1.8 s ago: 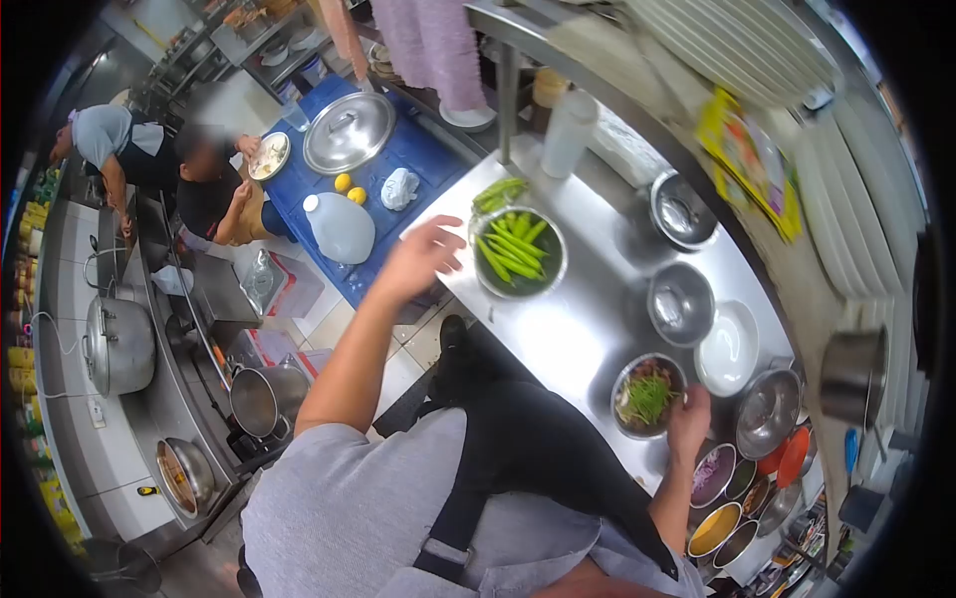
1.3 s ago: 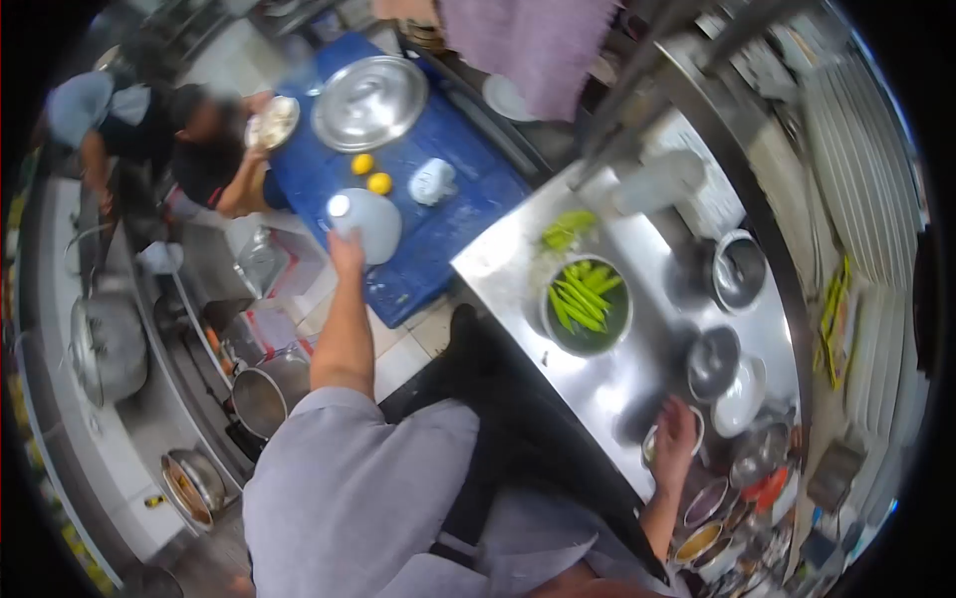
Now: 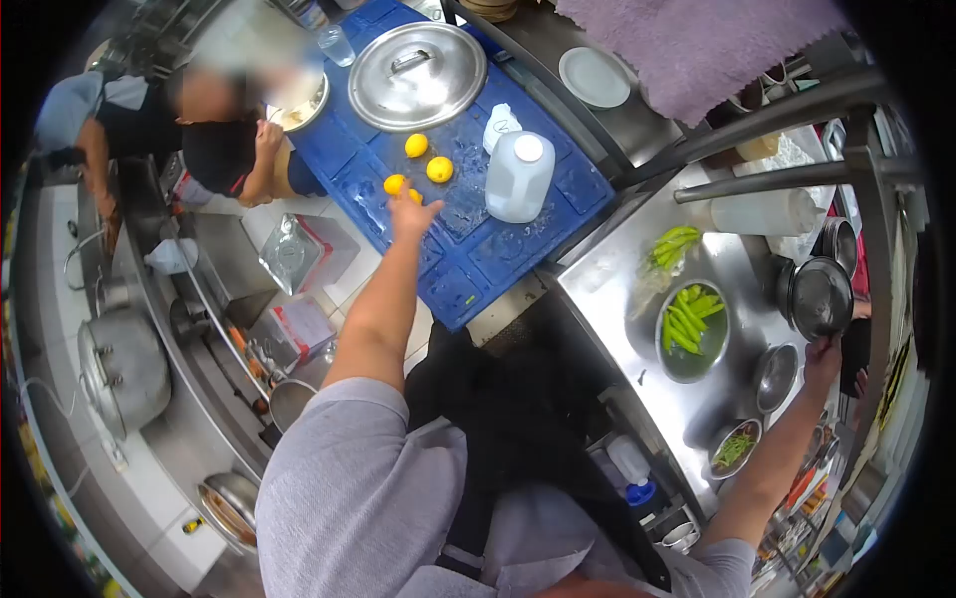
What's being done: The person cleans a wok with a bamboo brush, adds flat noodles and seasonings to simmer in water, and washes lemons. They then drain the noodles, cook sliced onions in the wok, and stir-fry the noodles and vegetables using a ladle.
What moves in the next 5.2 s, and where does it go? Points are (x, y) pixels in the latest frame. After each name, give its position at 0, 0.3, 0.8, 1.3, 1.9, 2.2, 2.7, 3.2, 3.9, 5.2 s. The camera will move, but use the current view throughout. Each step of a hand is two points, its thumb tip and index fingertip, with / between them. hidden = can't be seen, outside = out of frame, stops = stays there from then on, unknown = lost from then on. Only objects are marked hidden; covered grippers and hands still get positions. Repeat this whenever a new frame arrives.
small steel mixing bowl: (822, 298) (810, 331) (459, 255) (504, 343) (567, 442) (600, 543) (526, 587) outside outside outside
yellow lemon: (417, 145) (417, 145) (417, 145) (443, 156) (614, 448) (625, 544) outside outside outside hidden
yellow lemon: (439, 169) (439, 169) (439, 169) (483, 257) (576, 465) (613, 540) (540, 585) outside stops
yellow lemon: (396, 185) (392, 179) (433, 203) (521, 328) (592, 454) (607, 570) outside outside outside hidden
yellow lemon: (414, 196) (415, 209) (419, 247) (490, 353) (554, 450) (585, 561) (513, 594) outside outside outside
long steel ladle with wooden grip: hidden hidden hidden hidden hidden hidden (350, 576) (322, 586) hidden outside
left hand: (443, 205)/(411, 179) (427, 203)/(403, 173) (419, 226)/(428, 168) (462, 186)/(455, 163) (571, 481)/(608, 473) (617, 546)/(645, 538) (554, 593)/(555, 591) outside outside outside
right hand: (838, 330)/(829, 335) (806, 379)/(802, 380) (467, 315)/(476, 305) (489, 395)/(498, 387) (541, 481)/(551, 480) (563, 563)/(569, 562) (384, 572)/(375, 575) (360, 560)/(353, 558) outside outside

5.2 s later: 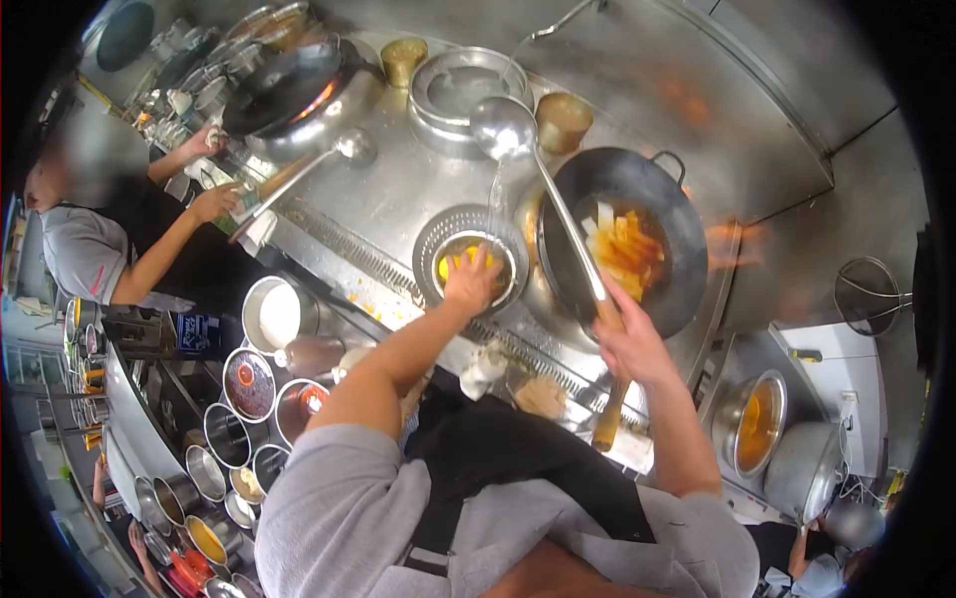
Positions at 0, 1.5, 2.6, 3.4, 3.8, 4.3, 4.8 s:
small steel mixing bowl: (475, 269) (475, 269) (475, 269) (463, 255) (467, 280) (485, 412) (373, 588)
yellow lemon: hidden hidden hidden hidden hidden (486, 427) (373, 594)
yellow lemon: (448, 268) (478, 263) (449, 259) (449, 248) (451, 274) (507, 405) (392, 588)
yellow lemon: hidden hidden hidden hidden hidden (476, 403) (358, 584)
yellow lemon: (484, 260) (485, 285) (491, 280) hidden hidden hidden (373, 576)
long steel ladle with wooden grip: (556, 209) (552, 310) (640, 427) hidden hidden hidden hidden
left hand: (490, 293)/(500, 262) (479, 278)/(470, 243) (500, 279)/(485, 255) (443, 244)/(477, 222) (437, 265)/(483, 245) (460, 420)/(424, 400) outside/(363, 595)
right hand: (595, 331)/(600, 274) (582, 453)/(592, 394) (573, 399)/(572, 388) (444, 259)/(456, 250) (453, 289)/(467, 271) (523, 402)/(512, 387) (396, 574)/(397, 569)

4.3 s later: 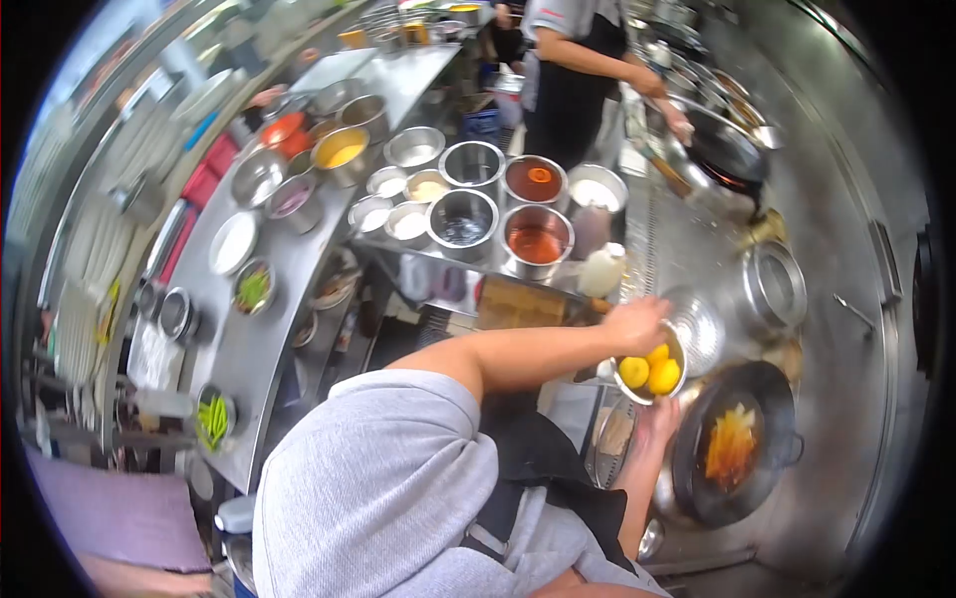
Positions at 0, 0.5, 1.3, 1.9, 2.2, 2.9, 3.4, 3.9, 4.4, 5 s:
small steel mixing bowl: (651, 363) (393, 315) (241, 256) (187, 232) hidden hidden hidden hidden hidden hidden
yellow lemon: (635, 371) (378, 317) hidden hidden hidden hidden hidden hidden hidden hidden
yellow lemon: (663, 377) (396, 336) hidden hidden hidden hidden hidden hidden hidden hidden
yellow lemon: (657, 353) (396, 298) hidden hidden hidden hidden hidden hidden hidden hidden
left hand: (659, 339)/(657, 309) (363, 317)/(368, 307) (192, 267)/(194, 267) (225, 304)/(224, 302) (259, 324)/(259, 327) (312, 398)/(311, 397) (360, 513)/(361, 515) (296, 486)/(292, 480) (247, 476)/(242, 473) (84, 378)/(82, 371)
right hand: (656, 394)/(664, 381) (451, 331)/(451, 333) (438, 386)/(437, 384) (445, 377)/(443, 375) (460, 338)/(460, 339) (476, 364)/(470, 367) (415, 305)/(413, 305) (312, 345)/(307, 352) (184, 306)/(185, 310) (164, 128)/(161, 132)

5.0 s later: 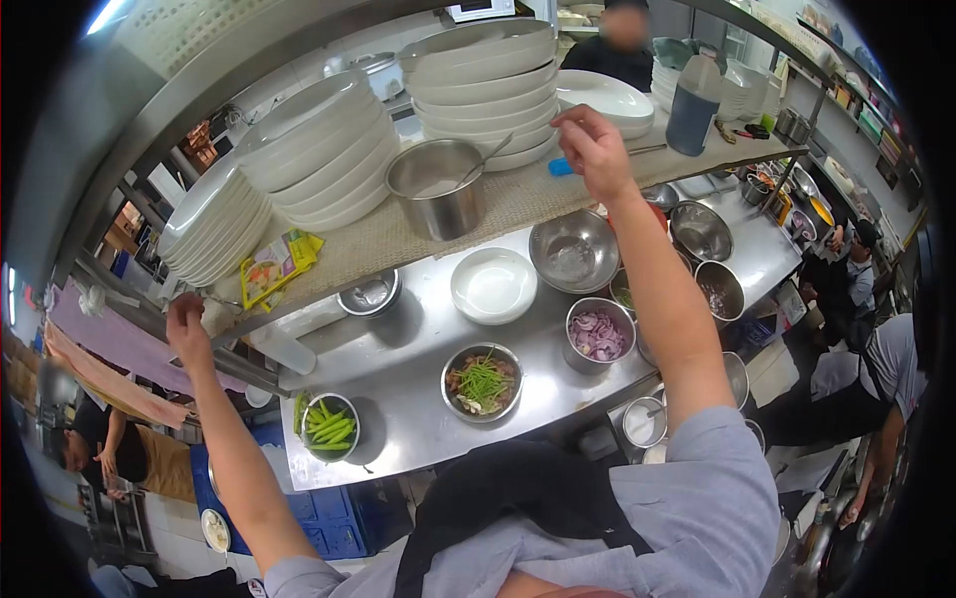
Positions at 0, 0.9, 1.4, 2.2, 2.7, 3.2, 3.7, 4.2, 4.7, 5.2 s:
left hand: (190, 307)/(192, 296) (209, 307)/(211, 300) stops

